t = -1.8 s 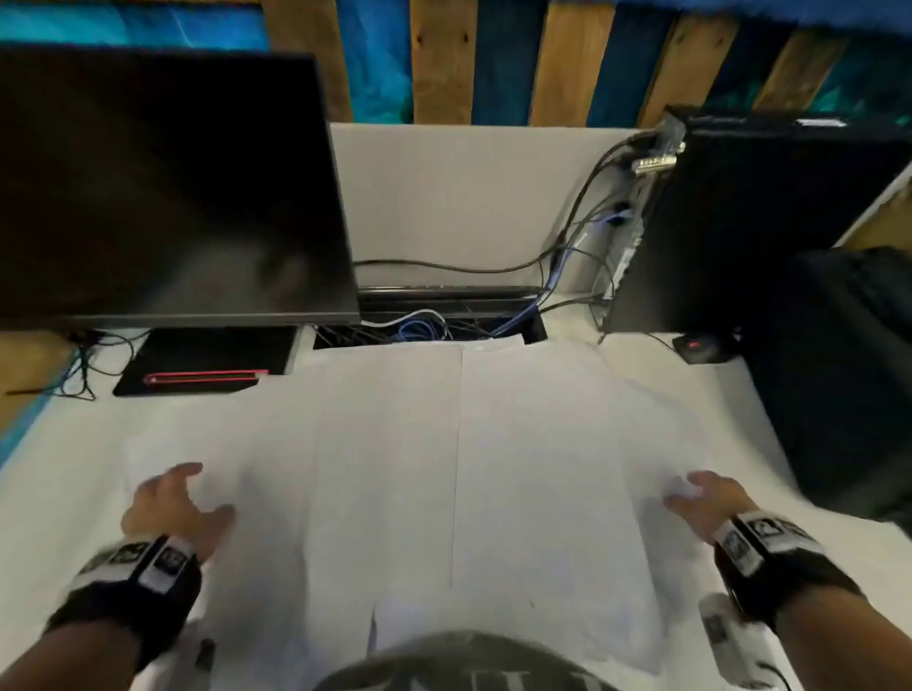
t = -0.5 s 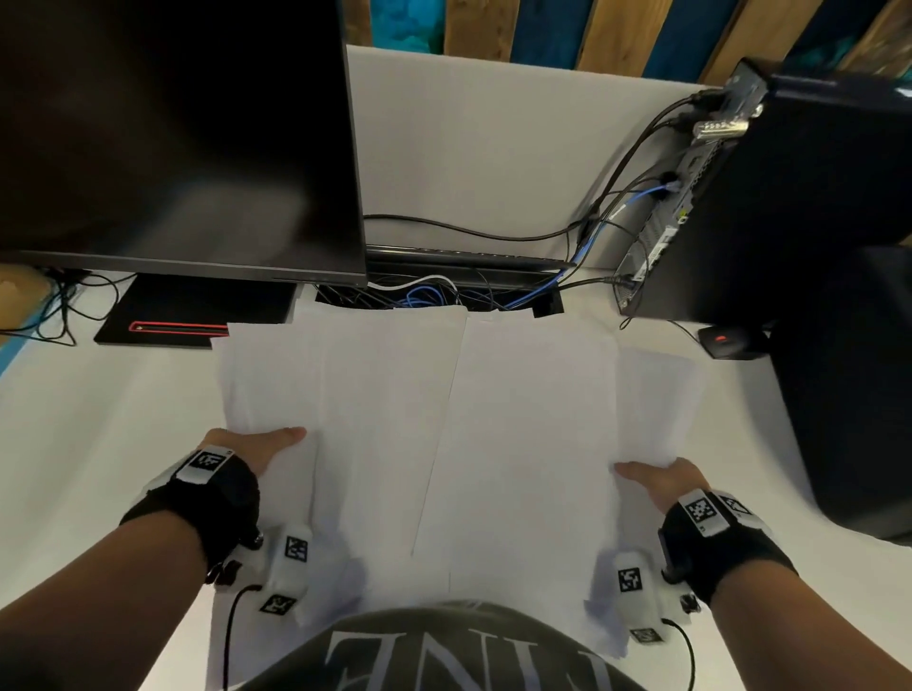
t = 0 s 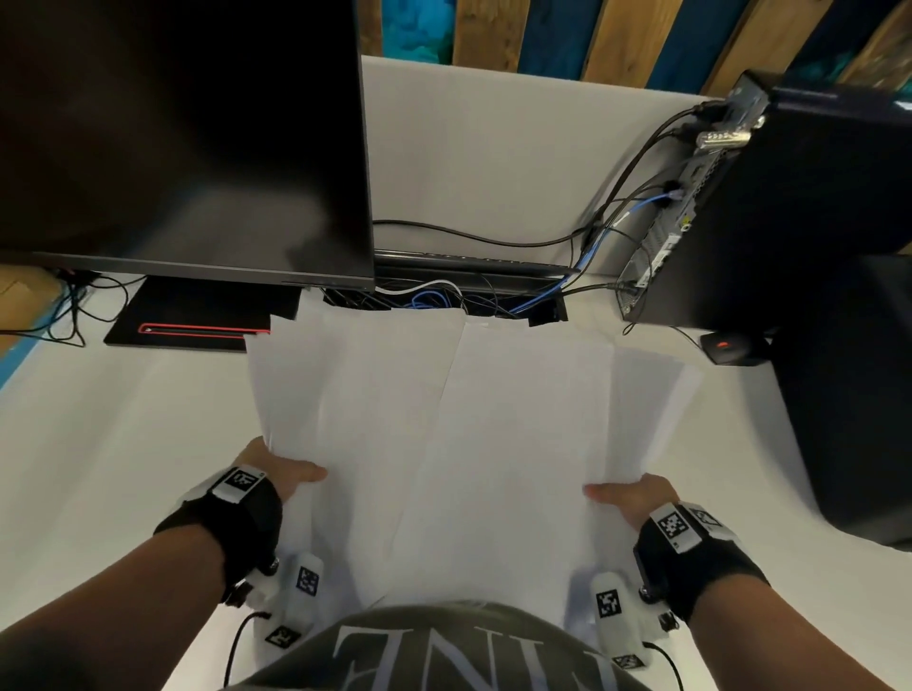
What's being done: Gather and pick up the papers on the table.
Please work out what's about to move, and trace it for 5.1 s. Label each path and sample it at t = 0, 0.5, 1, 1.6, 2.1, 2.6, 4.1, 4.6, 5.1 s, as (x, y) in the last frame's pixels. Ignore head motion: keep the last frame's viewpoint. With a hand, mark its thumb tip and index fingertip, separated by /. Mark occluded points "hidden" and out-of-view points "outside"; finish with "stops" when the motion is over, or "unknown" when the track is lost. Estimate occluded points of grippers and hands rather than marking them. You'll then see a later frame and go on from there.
stack of white paper sheets: (456, 463) (535, 417) (555, 366) (427, 464) (414, 458) (438, 459) (544, 381) (422, 459) (446, 460)
left hand: (333, 478)/(303, 461) (323, 481)/(309, 449) (328, 462)/(298, 444) (320, 438)/(294, 443) (325, 468)/(307, 452) (328, 465)/(310, 452) (326, 472)/(322, 456) (345, 449)/(326, 455) (362, 472)/(349, 447)
right hand: (586, 494)/(613, 496) (759, 428)/(772, 438) (748, 339)/(779, 338) (501, 479)/(527, 473) (479, 456)/(490, 445) (580, 452)/(610, 463) (684, 336)/(706, 353) (489, 459)/(514, 449) (583, 486)/(617, 474)

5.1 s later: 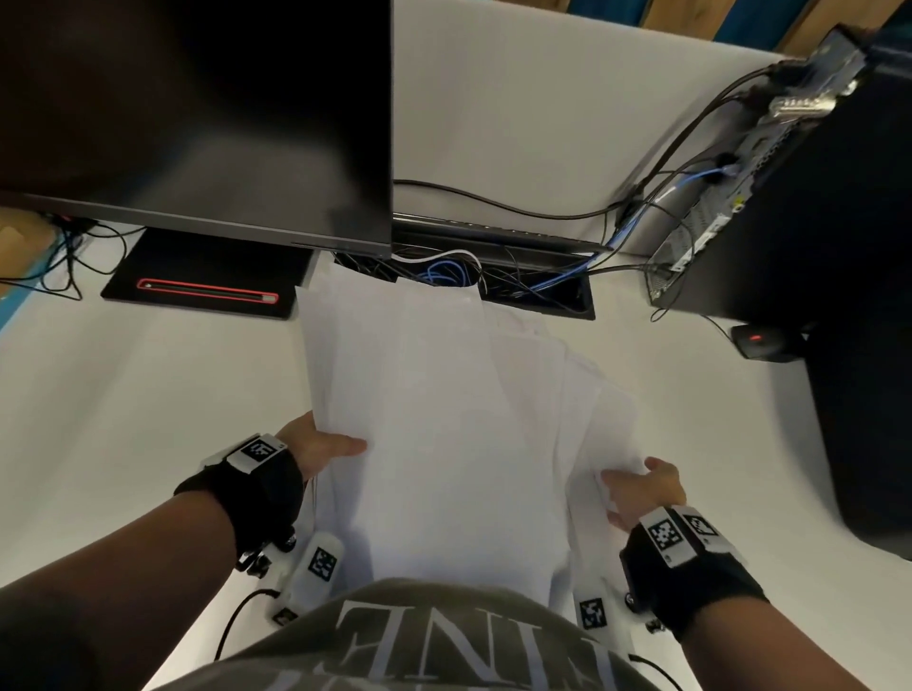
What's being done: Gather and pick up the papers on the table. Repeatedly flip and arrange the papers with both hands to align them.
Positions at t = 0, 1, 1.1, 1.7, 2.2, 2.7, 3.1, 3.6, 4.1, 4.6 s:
stack of white paper sheets: (456, 442) (488, 439) (492, 438) (545, 346) (538, 259) (536, 269) (520, 322) (554, 290) (554, 374) (555, 385)
left hand: (370, 450)/(357, 422) (427, 447)/(409, 414) (435, 444)/(422, 432) (460, 431)/(443, 365) (427, 325)/(422, 303) (407, 359)/(403, 336) (395, 365)/(373, 325) (392, 327)/(363, 270) (377, 367)/(371, 238) (391, 327)/(385, 223)
right hand: (598, 479)/(633, 468) (587, 417)/(595, 454) (574, 447)/(594, 452) (634, 454)/(635, 460) (652, 352)/(679, 371) (617, 356)/(631, 362) (642, 409)/(661, 330) (712, 381)/(741, 289) (752, 447)/(730, 279) (723, 357)/(748, 275)

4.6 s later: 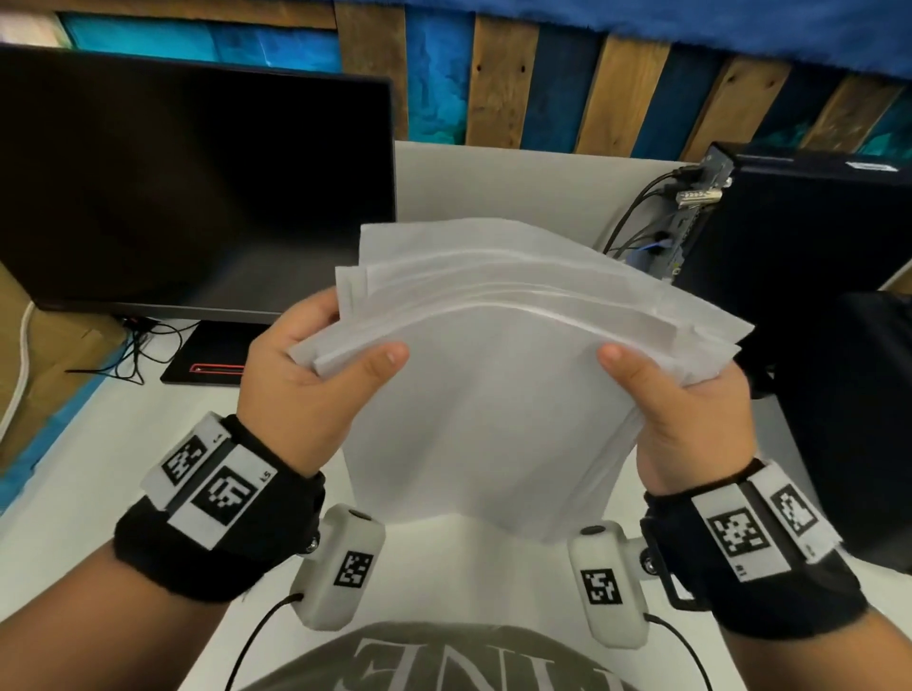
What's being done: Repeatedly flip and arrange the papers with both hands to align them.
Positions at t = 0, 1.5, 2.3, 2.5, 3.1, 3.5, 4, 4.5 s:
stack of white paper sheets: (506, 378) (511, 360) (511, 370) (514, 371) (514, 384) (509, 397) (505, 400) (502, 403)
left hand: (402, 345)/(397, 288) (416, 327)/(416, 305) (363, 270)/(364, 258) (407, 273)/(395, 249) (418, 309)/(393, 241) (424, 305)/(393, 259) (427, 342)/(380, 260) (409, 333)/(373, 305)
right hand: (608, 352)/(621, 304) (604, 347)/(621, 311) (657, 293)/(639, 282) (642, 306)/(642, 278) (652, 304)/(694, 265) (625, 307)/(647, 269) (601, 339)/(654, 283) (660, 307)/(660, 299)

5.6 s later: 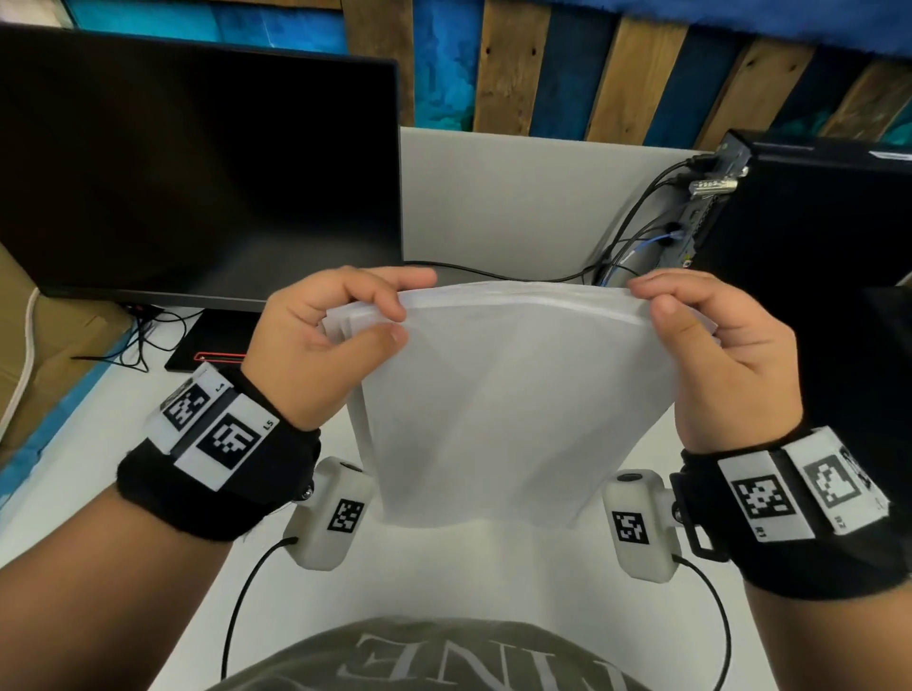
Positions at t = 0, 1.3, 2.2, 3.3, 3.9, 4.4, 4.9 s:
stack of white paper sheets: (506, 399) (514, 390) (509, 388) (519, 327) (493, 369) (486, 425) (484, 425)
left hand: (404, 327)/(408, 323) (434, 327)/(412, 249) (438, 326)/(431, 303) (330, 338)/(326, 299) (355, 369)/(355, 343) (345, 385)/(341, 355) (341, 347)/(347, 347)
right hand: (657, 298)/(634, 291) (651, 310)/(733, 255) (599, 326)/(674, 236) (677, 300)/(682, 292) (611, 399)/(629, 377) (645, 400)/(642, 391) (663, 361)/(646, 377)

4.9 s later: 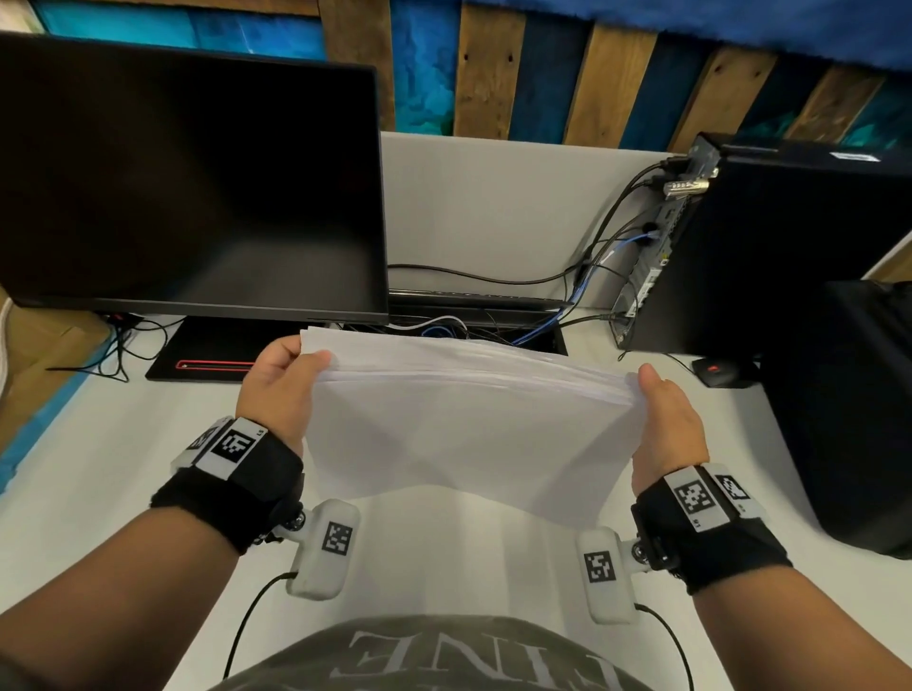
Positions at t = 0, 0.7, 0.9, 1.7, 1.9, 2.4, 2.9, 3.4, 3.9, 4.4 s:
stack of white paper sheets: (470, 423) (475, 416) (473, 419) (472, 419) (475, 407) (471, 425) (476, 416) (469, 432) (489, 411) (500, 348)
left hand: (326, 350)/(332, 350) (339, 335)/(345, 339) (336, 344)/(335, 342) (382, 403)/(346, 363) (361, 388)/(336, 375) (348, 347)/(341, 343) (376, 394)/(347, 383) (363, 382)/(307, 327) (468, 356)/(458, 354) (415, 308)/(404, 279)
right hand: (642, 356)/(626, 373) (622, 383)/(619, 390) (640, 371)/(627, 392) (574, 415)/(603, 404) (591, 408)/(611, 400) (622, 375)/(617, 376) (580, 418)/(604, 408) (566, 413)/(590, 397) (530, 397)/(547, 385) (600, 313)/(615, 274)

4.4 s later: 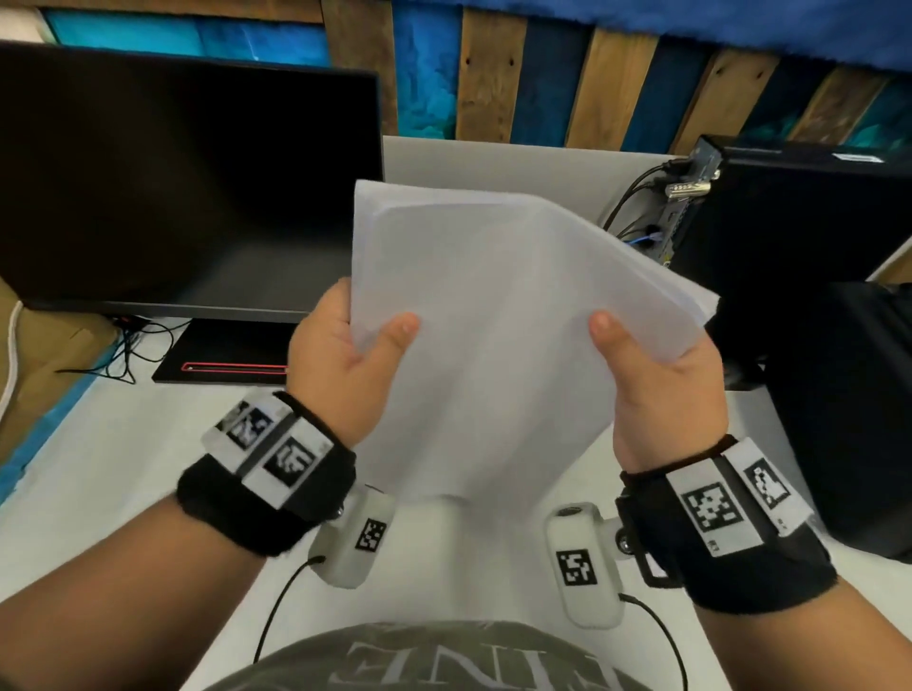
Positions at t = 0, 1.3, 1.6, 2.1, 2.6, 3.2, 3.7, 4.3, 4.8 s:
stack of white paper sheets: (499, 349) (498, 394) (492, 408) (488, 404) (484, 408) (522, 406) (479, 373) (496, 357) (472, 429)
left hand: (415, 310)/(404, 281) (406, 343)/(412, 315) (415, 357)/(400, 320) (405, 336)/(404, 323) (427, 349)/(404, 298) (410, 458)/(391, 443) (286, 316)/(270, 299) (346, 387)/(342, 357) (340, 423)/(336, 396)
right hand: (598, 314)/(614, 276) (570, 359)/(597, 323) (570, 366)/(582, 325) (616, 327)/(600, 310) (624, 318)/(616, 278) (623, 309)/(622, 304) (652, 348)/(644, 334) (658, 358)/(662, 353) (606, 442)/(609, 415)

